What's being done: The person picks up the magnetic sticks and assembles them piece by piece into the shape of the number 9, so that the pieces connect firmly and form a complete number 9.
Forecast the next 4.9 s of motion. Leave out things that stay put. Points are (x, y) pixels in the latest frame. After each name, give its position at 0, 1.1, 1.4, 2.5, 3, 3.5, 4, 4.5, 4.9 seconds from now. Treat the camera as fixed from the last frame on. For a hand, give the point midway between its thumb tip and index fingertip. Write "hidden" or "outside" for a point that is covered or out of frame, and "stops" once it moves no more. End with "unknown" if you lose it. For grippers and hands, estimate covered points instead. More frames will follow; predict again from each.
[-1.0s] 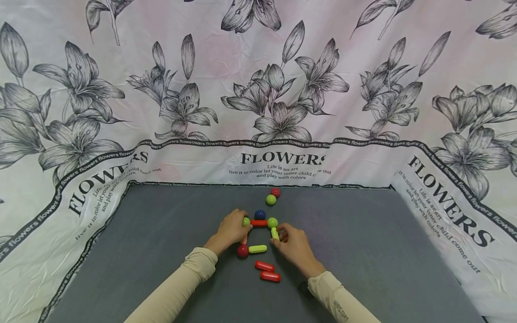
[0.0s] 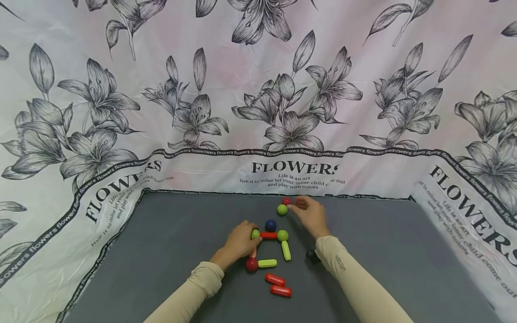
lime green magnetic ball: (282, 210) (279, 213) (282, 215) (291, 245) (285, 255) (282, 259) stops
left hand: (264, 232) (264, 233) (264, 233) (276, 257) (274, 262) stops
right hand: (294, 200) (282, 212) (285, 214) (293, 243) (288, 253) (284, 257) (282, 259) stops

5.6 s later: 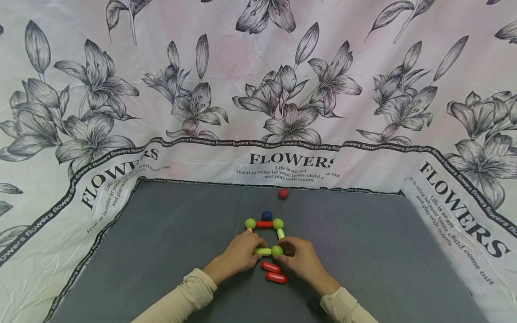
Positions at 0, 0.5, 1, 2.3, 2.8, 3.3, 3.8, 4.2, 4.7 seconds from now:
left hand: (268, 251) (268, 251) (267, 251) (268, 250) (259, 233) (257, 232) (259, 234) (266, 238) (267, 242)
right hand: (279, 248) (285, 227) (283, 234) (282, 234) (282, 235) (282, 234) (281, 235) (283, 257) (275, 270)

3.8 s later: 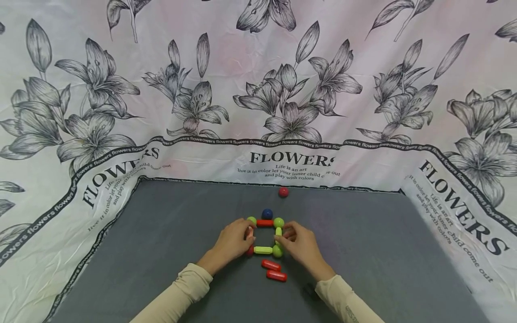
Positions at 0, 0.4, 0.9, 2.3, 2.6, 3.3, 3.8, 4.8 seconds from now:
red magnetic stick: (271, 265) (271, 265) (270, 266) (264, 264) (265, 264) (284, 265) (289, 263) (282, 265)
left hand: (260, 232) (266, 237) (268, 241) (270, 243) (269, 245) stops
right hand: (282, 233) (284, 255) (276, 267) (269, 265) (269, 266) (290, 267) (294, 266) (285, 266)

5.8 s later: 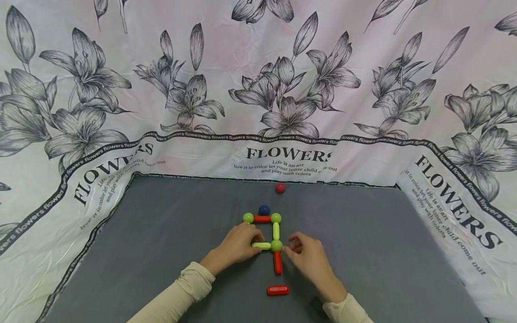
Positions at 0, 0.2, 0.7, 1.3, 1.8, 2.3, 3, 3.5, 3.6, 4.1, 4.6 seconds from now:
red magnetic ball: (280, 188) (280, 188) (280, 188) (280, 187) (280, 188) (283, 191) (300, 234) (291, 275) (290, 278) (284, 284) (282, 282)
left hand: (266, 246) (267, 245) (280, 251) (284, 264) stops
right hand: (287, 244) (291, 221) (291, 191) (284, 186) (281, 186) (283, 190) (299, 231) (289, 270) (289, 274) (282, 280) (280, 278)

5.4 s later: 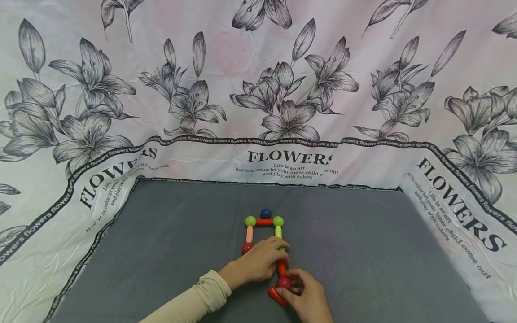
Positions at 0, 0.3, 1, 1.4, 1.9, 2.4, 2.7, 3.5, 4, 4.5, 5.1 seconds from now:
red magnetic stick: (278, 296) (278, 296) (278, 296) (278, 296) (278, 297) (275, 295) (267, 284) stops
left hand: (286, 262) (285, 260) (280, 272) (278, 287) (279, 294) (276, 290) (269, 282) (268, 280) (267, 280) (267, 254) (271, 205)

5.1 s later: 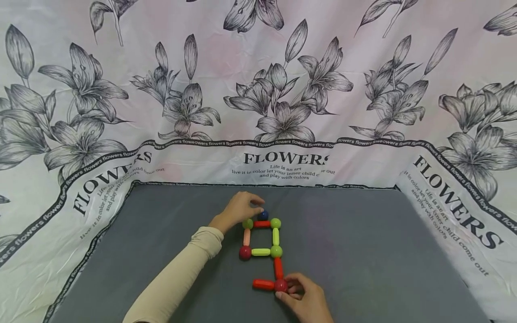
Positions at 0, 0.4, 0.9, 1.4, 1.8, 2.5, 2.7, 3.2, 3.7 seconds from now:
dark blue magnetic ball: (263, 215) (263, 215) (263, 214) (262, 215) (259, 212) (248, 222) (246, 229) (238, 257) (241, 271)
left hand: (267, 207) (271, 209) (272, 213) (271, 214) (267, 212) (257, 221) (255, 228) (249, 254) (251, 269)
right hand: (282, 285) (283, 286) (283, 285) (283, 287) (283, 286) (282, 286) (283, 285) (286, 283) (270, 283)

